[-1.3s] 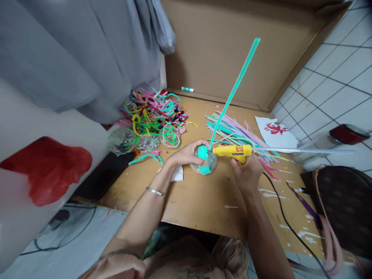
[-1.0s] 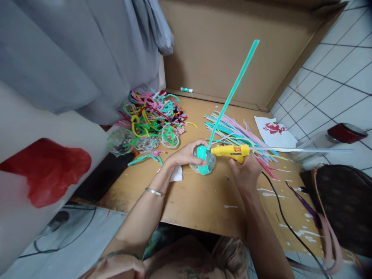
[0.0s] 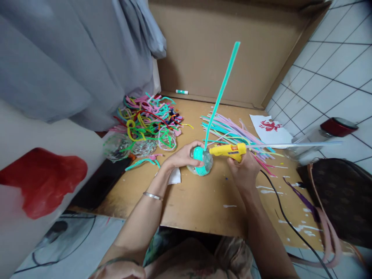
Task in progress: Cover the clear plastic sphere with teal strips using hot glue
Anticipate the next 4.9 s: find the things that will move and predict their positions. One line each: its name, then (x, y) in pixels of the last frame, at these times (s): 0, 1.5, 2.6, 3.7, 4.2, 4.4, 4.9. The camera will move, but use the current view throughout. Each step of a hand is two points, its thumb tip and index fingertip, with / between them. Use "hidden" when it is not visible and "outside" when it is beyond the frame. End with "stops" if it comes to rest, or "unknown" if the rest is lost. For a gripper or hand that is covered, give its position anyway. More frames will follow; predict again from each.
yellow hot glue gun: (231, 150) (232, 150) hidden (237, 182) stops
long teal pipe cleaner strip: (221, 91) (225, 96) (261, 125) (264, 178) stops
right hand: (231, 157)/(235, 154) (230, 155)/(234, 157) (210, 154)/(211, 149) (214, 161)/(211, 159) (214, 162)/(210, 161) stops

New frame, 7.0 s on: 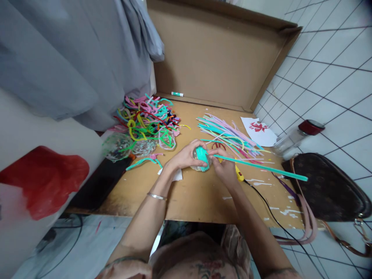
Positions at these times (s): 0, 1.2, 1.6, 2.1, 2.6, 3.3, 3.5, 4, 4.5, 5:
yellow hot glue gun: (237, 170) (237, 170) (237, 170) (237, 170) (237, 170) (237, 170) (237, 170) (234, 164) (239, 166) (234, 145)
long teal pipe cleaner strip: (254, 166) (245, 172) (244, 180) (245, 153) (227, 117) (239, 130) (245, 137) (242, 134) (237, 133) (237, 134)
left hand: (207, 166)/(206, 151) (205, 162)/(203, 150) (207, 164)/(205, 151) (208, 167)/(204, 146) (205, 155)/(200, 142) (205, 155)/(205, 144) (206, 156)/(206, 146) (206, 158)/(204, 146) (205, 158)/(202, 145) (202, 158)/(201, 146)
right hand: (212, 158)/(208, 157) (203, 169)/(208, 157) (205, 169)/(209, 158) (205, 165)/(210, 158) (208, 167)/(209, 158) (211, 164)/(205, 156) (211, 163)/(208, 150) (230, 166)/(236, 166) (234, 169)/(242, 166) (226, 151)/(232, 150)

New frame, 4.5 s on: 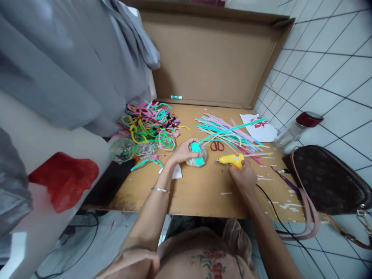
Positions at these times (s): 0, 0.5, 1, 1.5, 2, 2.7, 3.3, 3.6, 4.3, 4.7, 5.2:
yellow hot glue gun: (232, 160) (223, 142) (225, 145) (223, 146) (223, 147) stops
long teal pipe cleaner strip: (231, 129) (231, 130) (232, 132) (231, 138) (232, 139) (236, 142) (234, 140) (234, 143) (227, 139) (232, 145) (234, 150)
right hand: (232, 165)/(240, 162) (222, 148)/(228, 146) (224, 151)/(227, 149) (222, 151)/(226, 148) (223, 151)/(226, 150) (224, 152)/(227, 151) (225, 155)/(229, 151) (223, 153)/(226, 149) (223, 153)/(226, 151) stops

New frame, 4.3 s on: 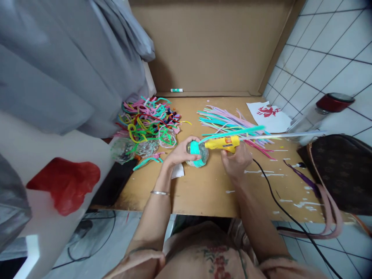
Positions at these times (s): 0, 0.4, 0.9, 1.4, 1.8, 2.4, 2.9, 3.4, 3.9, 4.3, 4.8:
long teal pipe cleaner strip: (231, 133) (237, 140) (239, 145) (240, 144) (243, 146) (243, 143) (245, 144) (244, 141) stops
right hand: (227, 149)/(230, 146) (226, 149)/(230, 147) (226, 149)/(229, 147) (226, 149)/(229, 146) (226, 149)/(230, 147) (227, 149)/(230, 146) (227, 149)/(231, 146) (225, 148)/(231, 144) (226, 147)/(233, 147) (229, 152)/(238, 150) (224, 148)/(229, 146)

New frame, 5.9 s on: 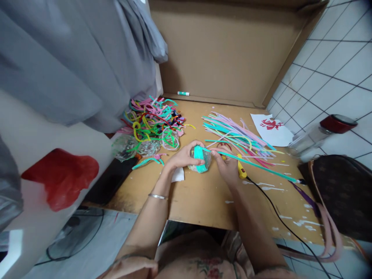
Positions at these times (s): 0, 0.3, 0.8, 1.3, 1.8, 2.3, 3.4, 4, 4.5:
long teal pipe cleaner strip: (251, 164) (250, 159) (248, 158) stops
right hand: (214, 151)/(210, 152) (212, 154)/(208, 154) stops

